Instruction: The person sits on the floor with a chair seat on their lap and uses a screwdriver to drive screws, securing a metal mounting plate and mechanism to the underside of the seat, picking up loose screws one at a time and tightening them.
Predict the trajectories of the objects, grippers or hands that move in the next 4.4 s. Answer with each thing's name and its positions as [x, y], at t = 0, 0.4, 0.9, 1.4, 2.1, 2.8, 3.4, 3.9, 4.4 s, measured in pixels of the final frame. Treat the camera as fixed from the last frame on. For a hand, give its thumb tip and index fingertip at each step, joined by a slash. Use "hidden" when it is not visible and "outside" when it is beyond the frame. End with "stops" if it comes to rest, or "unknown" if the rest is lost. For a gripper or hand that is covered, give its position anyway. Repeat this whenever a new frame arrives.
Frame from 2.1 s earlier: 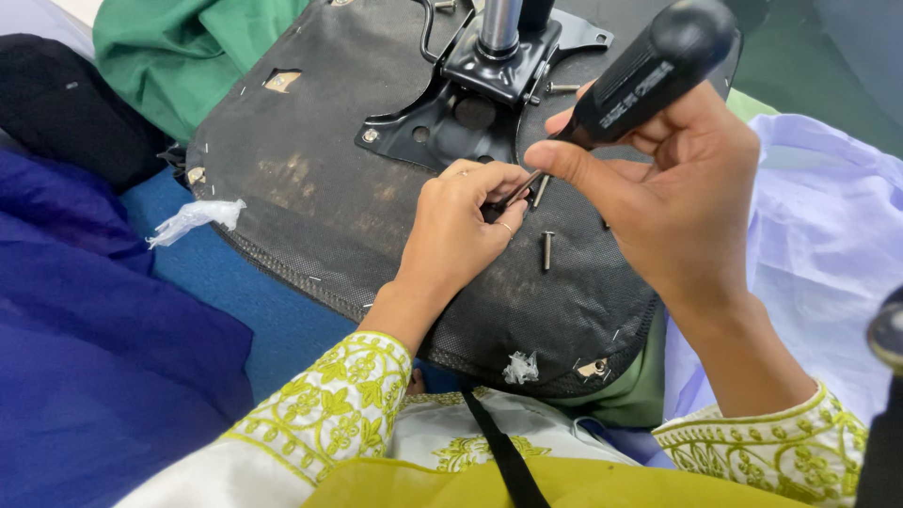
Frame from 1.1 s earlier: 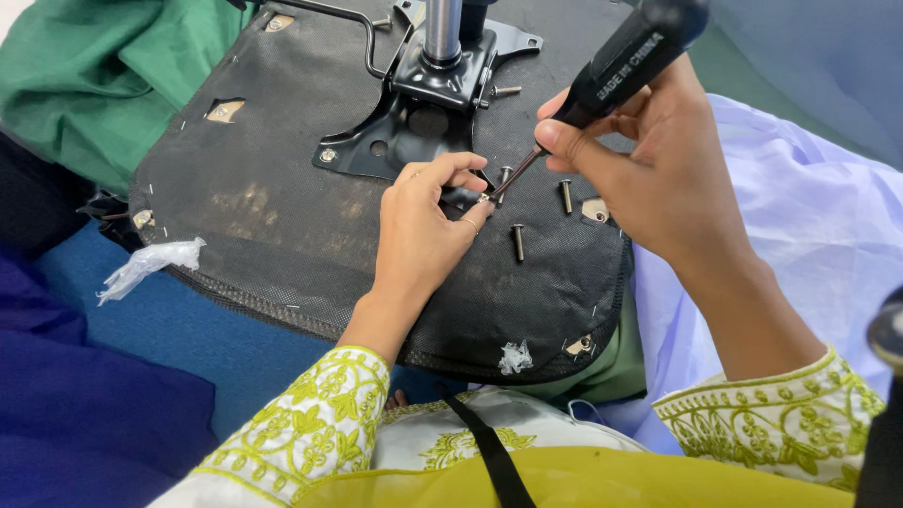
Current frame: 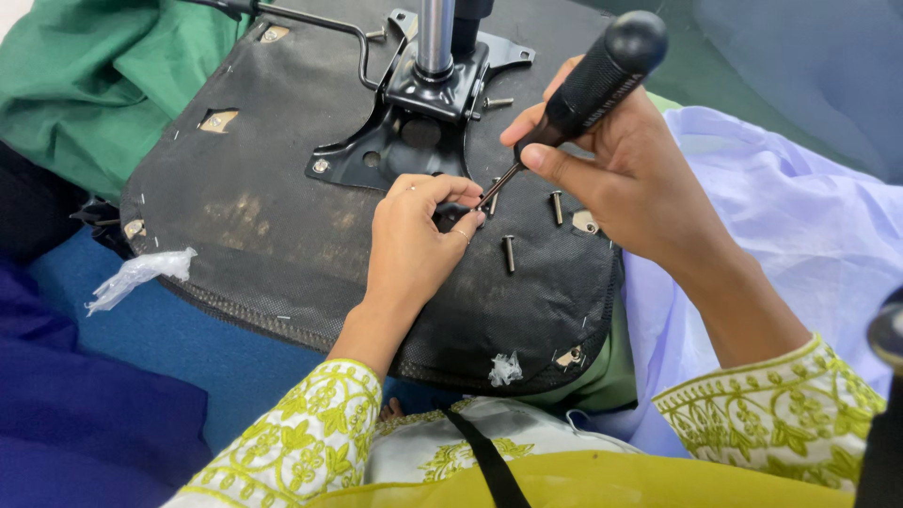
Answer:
black-handled screwdriver: [574, 107] [537, 98] [561, 81] [561, 82] [534, 96] [530, 102] [593, 119] [578, 120] [530, 162]
left hand: [478, 215]/[475, 191] [459, 208]/[474, 169] [476, 191]/[480, 171] [493, 192]/[486, 174] [482, 184]/[494, 167] [493, 186]/[493, 162] [472, 214]/[469, 164] [454, 227]/[452, 128] [467, 222]/[470, 190]
right hand: [531, 156]/[550, 112] [504, 159]/[516, 101] [519, 128]/[555, 42] [506, 128]/[571, 60] [488, 152]/[522, 60] [485, 148]/[510, 91] [553, 126]/[586, 103] [549, 153]/[576, 99] [520, 207]/[499, 170]

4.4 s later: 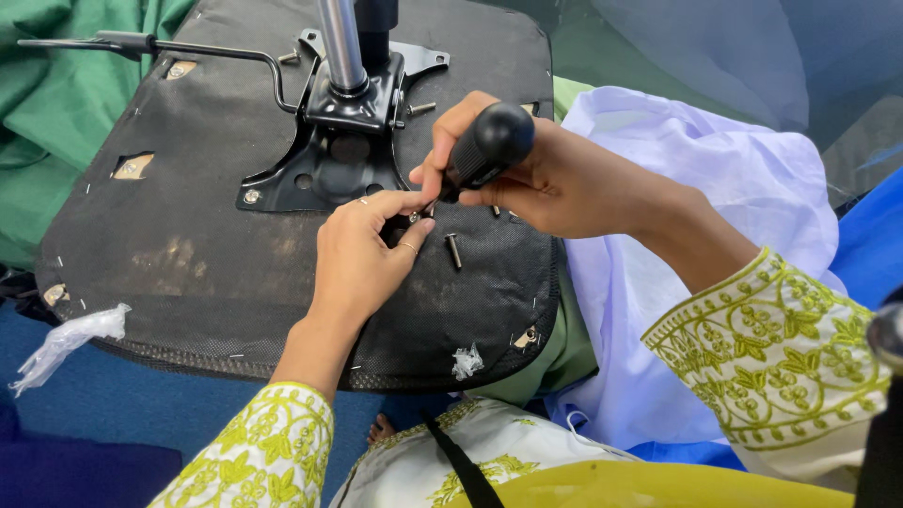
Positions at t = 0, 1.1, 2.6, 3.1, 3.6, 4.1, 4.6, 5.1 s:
black-handled screwdriver: [473, 159] [492, 127] [480, 116] [482, 126] [473, 125] [435, 113] [424, 99] [442, 109]
left hand: [424, 227]/[422, 196] [443, 216]/[431, 202] [434, 226]/[422, 202] [433, 220]/[425, 203] [429, 215]/[425, 199] [425, 221]/[417, 191] [420, 211]/[417, 197] [425, 221]/[416, 200]
right hand: [470, 203]/[445, 170] [460, 194]/[468, 127] [425, 176]/[481, 111] [448, 198]/[435, 144] [428, 197]/[447, 139] [412, 174]/[418, 134] [426, 149]/[405, 90] [438, 169]/[427, 110]

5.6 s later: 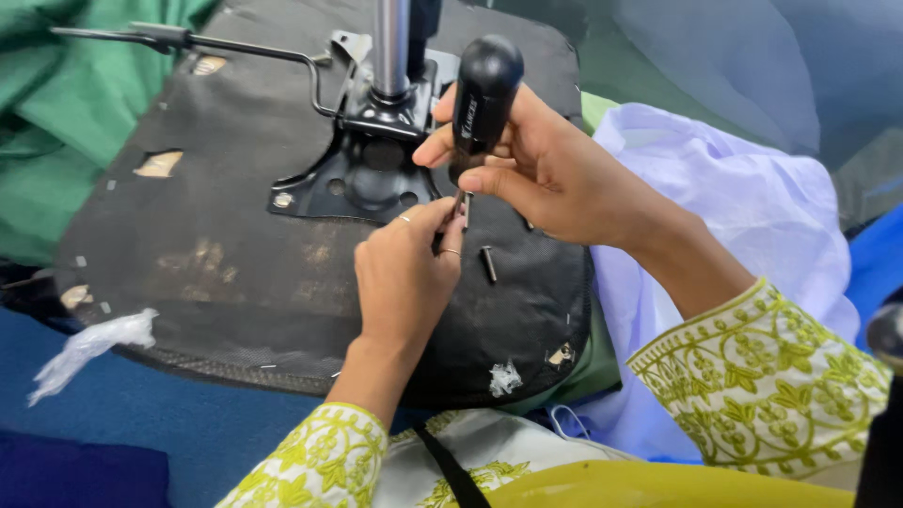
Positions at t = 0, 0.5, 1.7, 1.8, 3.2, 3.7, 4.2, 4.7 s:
black-handled screwdriver: [477, 120] [522, 147] [478, 151] [474, 146] [525, 126] [548, 132] [557, 155] [505, 145]
left hand: [459, 215]/[454, 204] [465, 213]/[461, 200] [461, 210]/[460, 194] [462, 206]/[458, 195] [474, 217]/[472, 204] [472, 223]/[475, 204] [472, 225]/[479, 206] [466, 226]/[468, 215]
right hand: [471, 182]/[445, 111] [503, 201]/[494, 130] [446, 202]/[461, 152] [444, 200]/[456, 158] [482, 186]/[508, 136] [503, 198]/[524, 154] [520, 208]/[509, 158] [477, 206]/[489, 151]

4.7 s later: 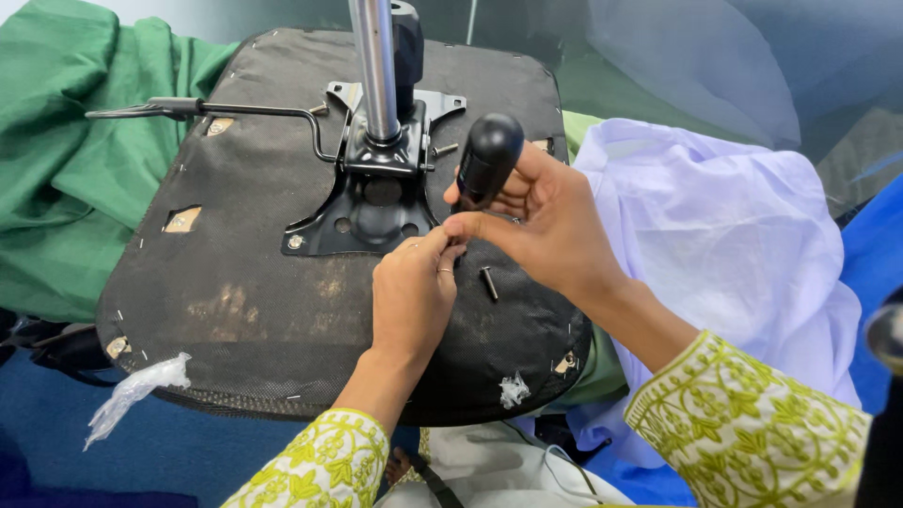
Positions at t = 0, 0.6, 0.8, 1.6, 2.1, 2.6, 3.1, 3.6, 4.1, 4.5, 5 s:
black-handled screwdriver: [481, 171] [443, 182] [424, 178] [465, 164] [473, 180] [474, 165] [481, 160] [496, 170] [486, 177] [654, 92] [581, 44]
silver screw: [473, 226] [473, 226] [473, 226] [473, 226] [473, 226] [473, 226] [473, 226] [473, 226] [473, 226] [473, 226] [430, 176]
left hand: [459, 245]/[460, 235] [460, 245]/[460, 240] [460, 252]/[455, 239] [456, 246]/[456, 235] [451, 251]/[456, 231] [460, 249]/[454, 234] [455, 248]/[450, 233] [447, 251]/[452, 234] [447, 253]/[457, 227] [491, 242]/[471, 218] [409, 191]/[415, 179]
right hand: [461, 225]/[468, 177] [455, 234]/[423, 180] [433, 231]/[435, 181] [447, 221]/[473, 133] [454, 226]/[456, 177] [454, 217]/[457, 160] [450, 221]/[480, 169] [457, 221]/[480, 168] [467, 229]/[479, 173] [598, 123]/[632, 87] [546, 51]/[584, 19]

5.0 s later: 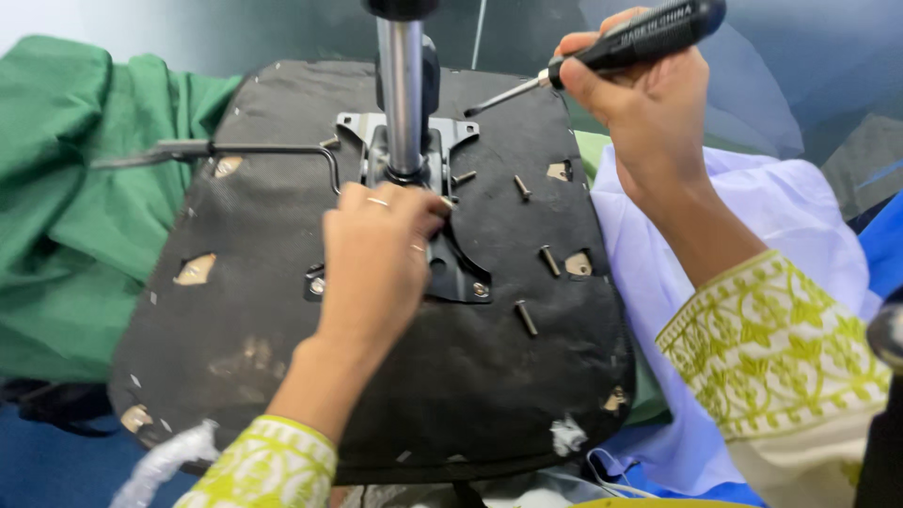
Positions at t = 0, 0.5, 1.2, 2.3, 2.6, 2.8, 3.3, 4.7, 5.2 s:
black-handled screwdriver: [604, 54] outside outside outside outside outside outside outside outside
silver screw: [447, 203] [319, 105] [336, 117] [335, 108] [337, 104] [339, 103] [344, 107] hidden hidden
left hand: [427, 222]/[432, 208] [314, 101]/[314, 98] [336, 124]/[340, 117] [337, 120]/[331, 108] [339, 118]/[332, 107] [341, 119]/[331, 108] [345, 121]/[333, 110] [351, 99]/[349, 90] [347, 90]/[350, 89]
right hand: [566, 64]/[604, 27] outside outside outside outside outside outside [330, 22]/outside [316, 33]/outside

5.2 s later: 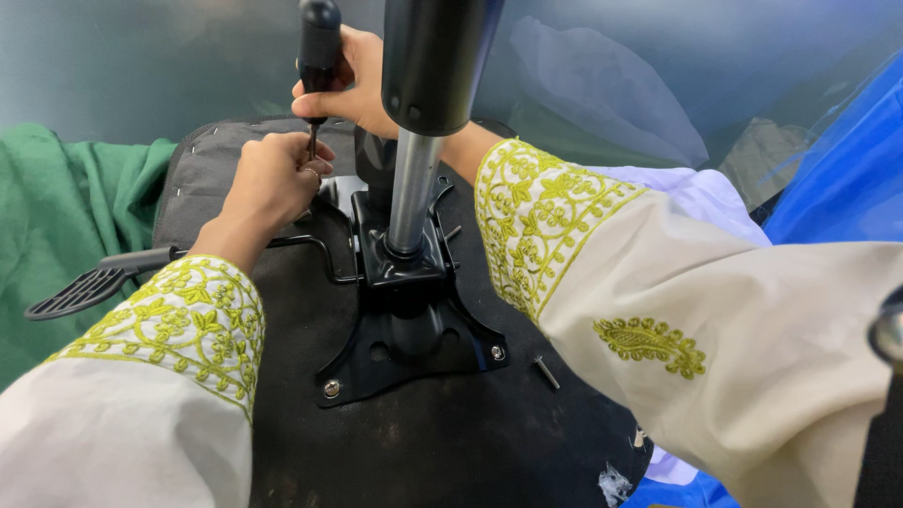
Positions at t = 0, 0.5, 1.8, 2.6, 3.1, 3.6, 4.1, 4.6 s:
black-handled screwdriver: [317, 63] [315, 59] [311, 59] [300, 60] [293, 64] [292, 60] [277, 69] [271, 77]
left hand: [324, 161]/[326, 159] [321, 151]/[328, 150] [322, 153]/[329, 151] [321, 161]/[314, 162] [301, 158]/[309, 160] [315, 149]/[304, 159] [302, 152]/[292, 153] [299, 161]/[303, 163]
right hand: [297, 111]/[304, 67] [312, 103]/[308, 54] [304, 100]/[297, 50] [299, 107]/[289, 67] [290, 112]/[279, 57] [288, 111]/[283, 73] [283, 121]/[282, 80] [272, 132]/[278, 92]

